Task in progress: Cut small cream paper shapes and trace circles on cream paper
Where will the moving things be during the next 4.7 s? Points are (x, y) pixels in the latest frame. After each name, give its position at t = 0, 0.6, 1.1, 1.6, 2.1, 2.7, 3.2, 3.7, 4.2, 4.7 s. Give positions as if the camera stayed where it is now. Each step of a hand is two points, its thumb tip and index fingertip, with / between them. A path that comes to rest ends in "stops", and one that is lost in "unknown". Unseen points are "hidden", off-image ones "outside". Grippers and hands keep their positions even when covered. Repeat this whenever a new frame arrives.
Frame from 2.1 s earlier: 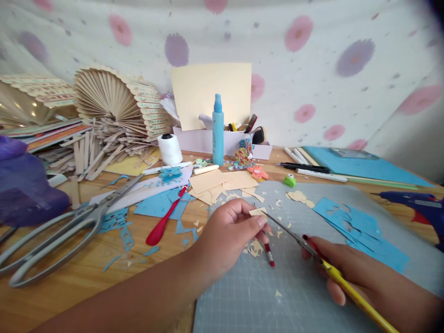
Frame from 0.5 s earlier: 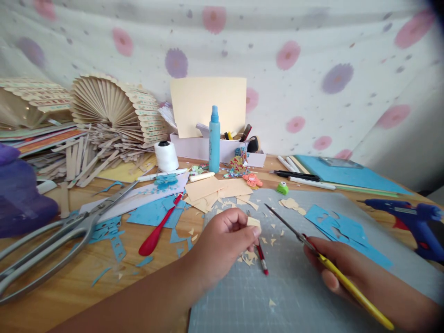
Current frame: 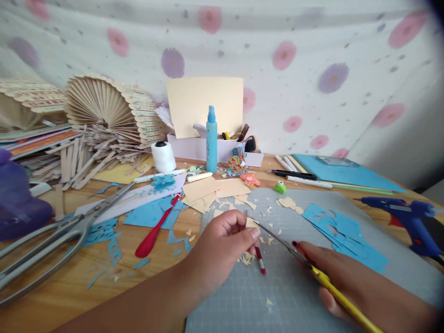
small cream paper piece: (252, 224) (255, 228) (256, 230) (253, 225) (256, 229) (256, 232) (257, 234) (252, 227) stops
left hand: (260, 229)/(248, 239) (267, 236)/(250, 242) (268, 238)/(251, 243) (259, 232)/(250, 241) (261, 232)/(254, 247) (261, 236)/(254, 250) (260, 235)/(253, 249) (255, 233)/(254, 226) (257, 225)/(254, 237) (256, 229)/(256, 237)
right hand: (306, 283)/(299, 282) (296, 265)/(309, 293) (297, 275)/(309, 294) (315, 285)/(306, 281) (302, 277)/(304, 291) (299, 274)/(308, 300) (313, 282)/(310, 286) (314, 288)/(304, 286) (313, 286)/(308, 291) (303, 278)/(307, 299)

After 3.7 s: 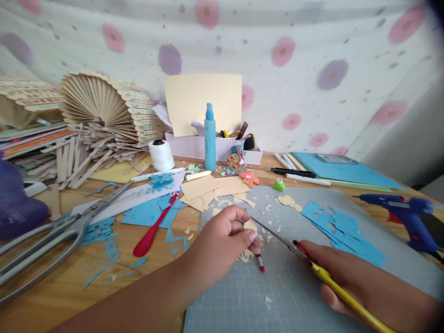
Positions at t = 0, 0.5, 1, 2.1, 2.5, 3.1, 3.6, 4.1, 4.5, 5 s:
small cream paper piece: (250, 226) (252, 223) (252, 225) (254, 226) (258, 233) (250, 228) stops
left hand: (253, 231)/(252, 225) (255, 223)/(252, 235) (254, 227)/(255, 235) (257, 230)/(252, 240) (261, 235)/(255, 245) (261, 234)/(254, 238) (256, 227)/(259, 237) (254, 228)/(248, 232) (256, 231)/(250, 237) (258, 227)/(255, 236)
right hand: (313, 286)/(303, 284) (312, 283)/(307, 289) (302, 276)/(305, 296) (300, 271)/(309, 296) (306, 273)/(312, 282) (311, 285)/(301, 281) (306, 281)/(303, 290) (298, 273)/(303, 290) (295, 273)/(306, 294) (313, 278)/(307, 282)

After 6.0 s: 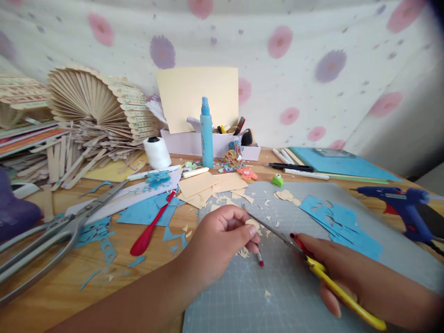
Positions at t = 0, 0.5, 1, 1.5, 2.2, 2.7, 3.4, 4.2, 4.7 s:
yellow-handled scissors: (307, 260) (307, 260) (310, 257) (320, 237) (369, 182) (342, 192) (311, 223) (305, 229) (297, 240)
small cream paper piece: (253, 224) (250, 223) (252, 224) (243, 213) (290, 197) (292, 194) hidden hidden hidden
small cream paper piece: (214, 207) (214, 207) (214, 207) (214, 207) (214, 207) (214, 207) (217, 209) (215, 207) (228, 197)
left hand: (259, 228)/(251, 229) (257, 226)/(252, 228) (256, 226)/(252, 229) (243, 209)/(239, 217) (284, 197)/(285, 198) unknown
right hand: (303, 277)/(305, 280) (299, 267)/(301, 279) (299, 266)/(310, 285) (314, 256)/(307, 251) (349, 177)/(346, 189) (327, 192)/(336, 199) (300, 233)/(305, 230) (292, 235)/(309, 233) (291, 248)/(305, 244)

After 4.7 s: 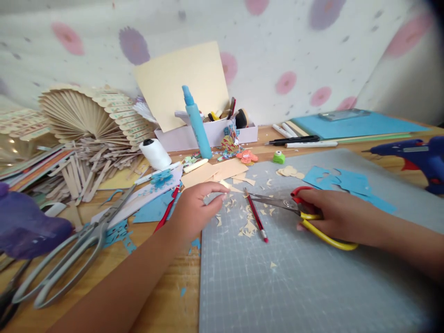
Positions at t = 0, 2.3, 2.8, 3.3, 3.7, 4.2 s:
yellow-handled scissors: (301, 214) hidden (298, 229) (300, 227) (302, 225) (304, 225)
small cream paper piece: (225, 185) (243, 206) (243, 207) (244, 209) (240, 210) (237, 201)
left hand: (223, 196)/(226, 194) (249, 205)/(241, 213) (253, 211)/(252, 222) (247, 217)/(246, 226) (245, 214)/(239, 222) (244, 205)/(238, 211)

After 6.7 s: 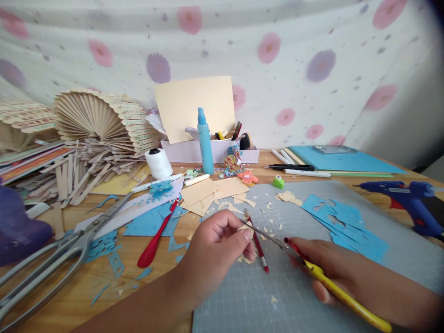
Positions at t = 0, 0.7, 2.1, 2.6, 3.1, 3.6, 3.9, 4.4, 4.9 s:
right hand: (310, 283)/(298, 287) (303, 280)/(305, 294) (308, 283)/(299, 284) (297, 275)/(296, 280) (313, 287)/(303, 285) (303, 280)/(300, 285) (295, 268)/(303, 294) (295, 266)/(309, 293) (313, 286)/(303, 284)

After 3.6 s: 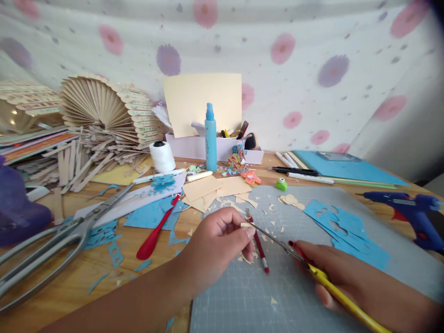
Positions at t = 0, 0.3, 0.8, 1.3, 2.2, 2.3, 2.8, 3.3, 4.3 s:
small cream paper piece: (247, 226) (248, 227) (250, 227) (243, 226) (244, 224) (244, 224) (245, 223) (243, 224) (239, 220)
left hand: (258, 230)/(245, 239) (259, 232)/(246, 240) (259, 232)/(248, 241) (255, 232)/(244, 235) (257, 231)/(249, 241) (257, 232)/(249, 241) (255, 227)/(250, 236) (256, 232)/(248, 235) (248, 224)/(243, 237)
right hand: (304, 283)/(300, 288) (298, 271)/(304, 298) (298, 269)/(309, 297) (315, 291)/(304, 287) (300, 285)/(298, 295) (301, 286)/(297, 292) (309, 283)/(306, 286) (309, 282)/(304, 280) (305, 281)/(303, 290)

